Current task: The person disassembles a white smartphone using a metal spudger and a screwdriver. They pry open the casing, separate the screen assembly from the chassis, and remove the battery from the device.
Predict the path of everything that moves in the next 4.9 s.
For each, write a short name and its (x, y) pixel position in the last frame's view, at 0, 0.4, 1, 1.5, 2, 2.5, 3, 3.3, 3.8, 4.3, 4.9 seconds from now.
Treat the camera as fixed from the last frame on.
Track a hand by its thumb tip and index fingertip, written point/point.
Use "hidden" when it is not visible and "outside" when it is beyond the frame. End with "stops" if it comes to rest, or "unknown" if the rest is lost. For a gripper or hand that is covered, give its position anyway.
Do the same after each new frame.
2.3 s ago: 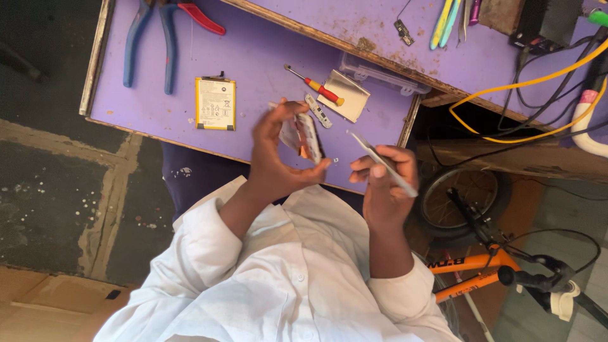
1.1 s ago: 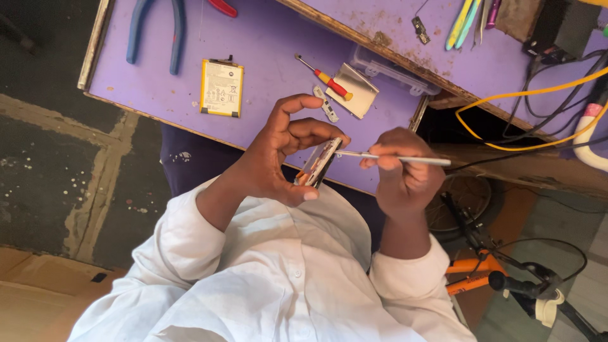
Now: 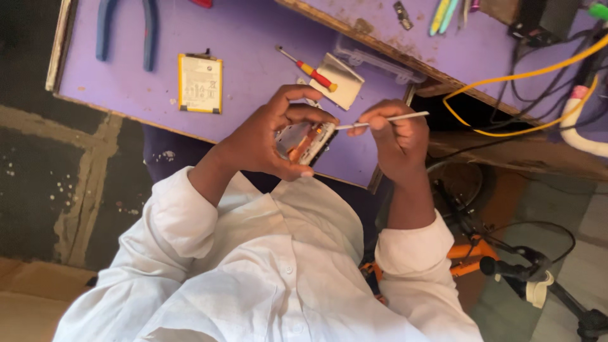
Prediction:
white smartphone with cracked screen: (309, 144) (303, 139) (307, 143) (309, 149) (309, 150) (297, 151) (311, 201) (310, 201) (309, 205) (294, 205) (275, 215)
metal tweezers: (382, 121) (372, 104) (370, 108) (371, 110) (373, 121) (353, 124) (350, 143) (349, 143) (347, 153) (352, 182) (334, 224)
left hand: (308, 177)/(315, 99) (304, 171)/(309, 92) (303, 177)/(308, 106) (305, 182)/(306, 118) (302, 183)/(305, 121) (288, 188)/(286, 105) (299, 248)/(307, 164) (296, 250)/(307, 159) (293, 254)/(300, 160) (253, 214)/(297, 137) (231, 200)/(296, 176)
right hand: (376, 120)/(367, 122) (355, 103)/(351, 109) (349, 109)/(350, 110) (350, 116)/(350, 115) (360, 123)/(356, 125) (367, 119)/(350, 120) (367, 136)/(346, 142) (364, 133)/(344, 141) (363, 145)/(343, 154) (339, 183)/(346, 179) (318, 217)/(331, 223)

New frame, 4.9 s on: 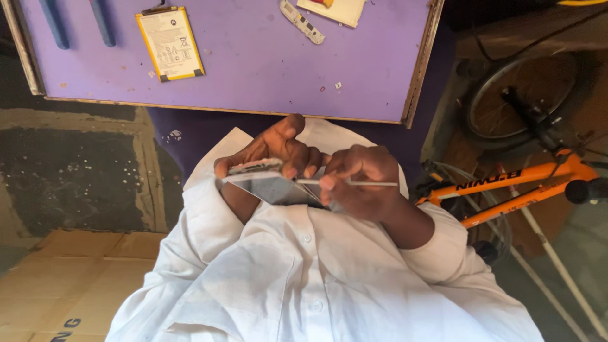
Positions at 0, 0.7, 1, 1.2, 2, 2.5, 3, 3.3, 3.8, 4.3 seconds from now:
white smartphone with cracked screen: (271, 186) (255, 191) (256, 188) (256, 187) (284, 178) (302, 174) (286, 136) (284, 97) (260, 111) (246, 77)
metal tweezers: (346, 182) (336, 216) (332, 207) (336, 204) (363, 198) (377, 210) (368, 166) (381, 138) (369, 183) (385, 158)
left hand: (217, 178)/(287, 136) (199, 191)/(277, 152) (199, 187)/(275, 148) (200, 186)/(275, 147) (229, 158)/(297, 124) (258, 136)/(315, 120) (234, 84)/(286, 81) (238, 27)/(293, 19) (217, 14)/outside outside
right hand: (325, 179)/(343, 181) (308, 223)/(324, 207) (305, 209)/(322, 199) (312, 199)/(330, 198) (342, 198)/(359, 195) (355, 205)/(374, 206) (354, 156)/(363, 159) (362, 129)/(370, 133) (331, 182)/(358, 176) (340, 143)/(347, 139)

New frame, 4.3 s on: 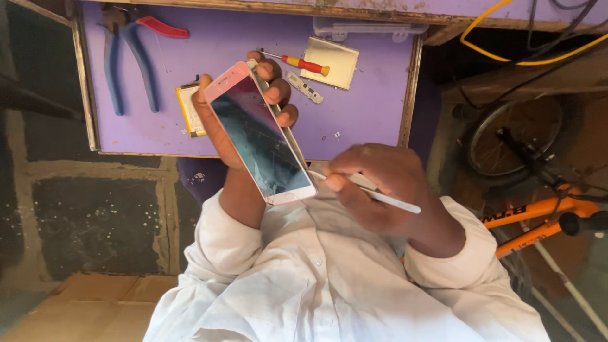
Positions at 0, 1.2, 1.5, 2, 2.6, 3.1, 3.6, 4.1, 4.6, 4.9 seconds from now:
white smartphone with cracked screen: (260, 134) (273, 92) (263, 94) (261, 103) (248, 112) (247, 110) (251, 113) stops
metal tweezers: (366, 192) (363, 118) (356, 129) (343, 132) (330, 180) (339, 179) (322, 175) (314, 175) stops
left hand: (201, 79)/(251, 66) (207, 73)/(282, 50) (208, 73)/(271, 50) (221, 79)/(271, 59) (207, 84)/(270, 50) (195, 84)/(266, 53) (222, 86)/(275, 61) (234, 88)/(276, 63) stops
right hand: (331, 181)/(336, 178) (345, 102)/(335, 115) (339, 112)/(328, 126) (326, 115)/(314, 130) (296, 163)/(297, 168) (305, 162)/(308, 173) (289, 162)/(286, 171) (284, 160)/(282, 168) (295, 158)/(282, 163) (299, 158)/(285, 162)

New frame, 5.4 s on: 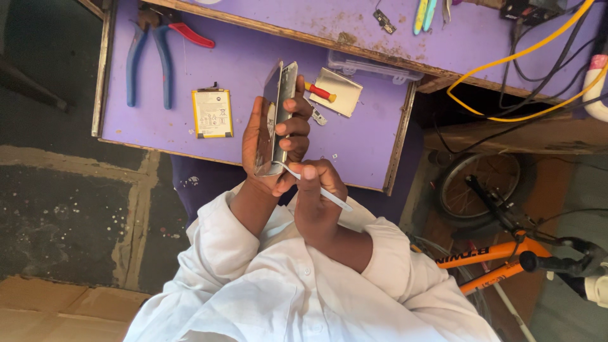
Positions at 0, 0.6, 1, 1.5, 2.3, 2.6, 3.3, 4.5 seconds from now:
white smartphone with cracked screen: (275, 119) (255, 108) (244, 108) (244, 117) (252, 117) (250, 102) (237, 93) (227, 99)
metal tweezers: (313, 186) (331, 195) (327, 189) (327, 187) (305, 183) (307, 180) (283, 184) (275, 184)
left hand: (258, 98)/(301, 81) (206, 92)/(265, 74) (184, 98)/(254, 77) (184, 110)/(253, 88) (203, 98)/(259, 76) (210, 92)/(254, 66) (212, 75)/(249, 55) (209, 78)/(247, 57)
right hand: (308, 173)/(292, 172) (313, 173)/(308, 165) (320, 179)/(310, 167) (329, 167)/(308, 187) (314, 170)/(309, 197) (297, 166)/(292, 182) (271, 168)/(267, 192) (259, 168)/(258, 188)

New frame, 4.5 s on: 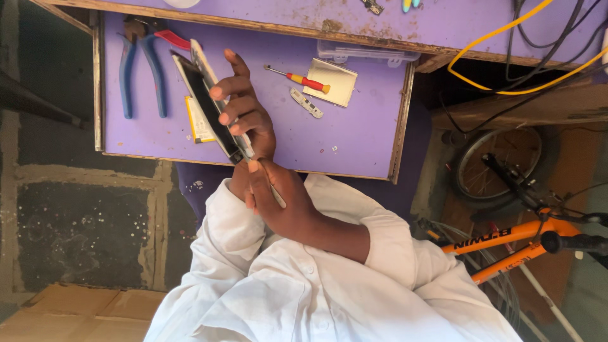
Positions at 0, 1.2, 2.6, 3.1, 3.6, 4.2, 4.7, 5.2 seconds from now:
white smartphone with cracked screen: (213, 103) (228, 89) (262, 111) (272, 124) (278, 121) (289, 131) (293, 130) (298, 138)
metal tweezers: (268, 183) (285, 151) (308, 105) (320, 92) (339, 72) (353, 62) (372, 116) (353, 128)
left hand: (194, 83)/(226, 58) (179, 87)/(216, 50) (212, 89)/(265, 77) (227, 109)/(279, 99) (242, 117)/(290, 111) (259, 122)/(307, 124) (258, 121)/(309, 125) (268, 125)/(309, 132)
right hand: (250, 169)/(252, 189) (277, 140)/(279, 163) (304, 84)/(304, 124) (322, 73)/(316, 117) (347, 54)/(334, 97) (352, 52)/(333, 35) (359, 95)/(351, 89) (317, 114)/(324, 103)

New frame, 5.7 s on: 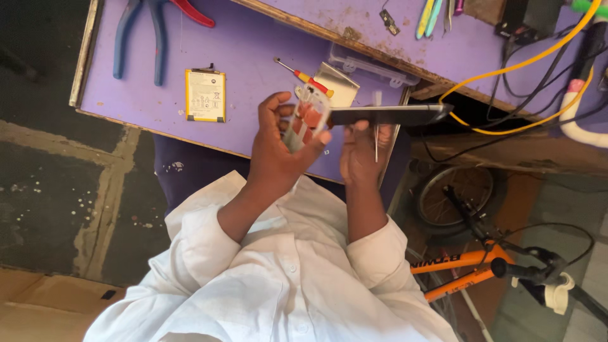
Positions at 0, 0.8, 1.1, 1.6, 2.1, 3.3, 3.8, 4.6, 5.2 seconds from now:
white smartphone with cracked screen: (323, 117) (326, 113) (324, 111) (329, 117) (328, 120) (332, 120) (329, 119) (336, 112) (343, 115)
metal tweezers: (377, 133) (354, 142) (355, 141) hidden hidden (343, 157) (342, 159) (340, 153) (347, 156)
left hand: (329, 137)/(288, 95) (330, 141)/(317, 112) (334, 138)/(314, 119) (331, 132)/(321, 118) (321, 131)/(318, 118) (324, 118)/(319, 103) (325, 118)/(320, 102) (309, 105)/(307, 93) (337, 113)/(331, 95)
right hand: (357, 122)/(365, 117) (346, 121)/(327, 96) (347, 121)/(328, 102) (352, 122)/(326, 102) (349, 124)/(325, 106) (319, 137)/(330, 117) (314, 138)/(329, 117) (322, 133)/(326, 116) (327, 134)/(340, 115)

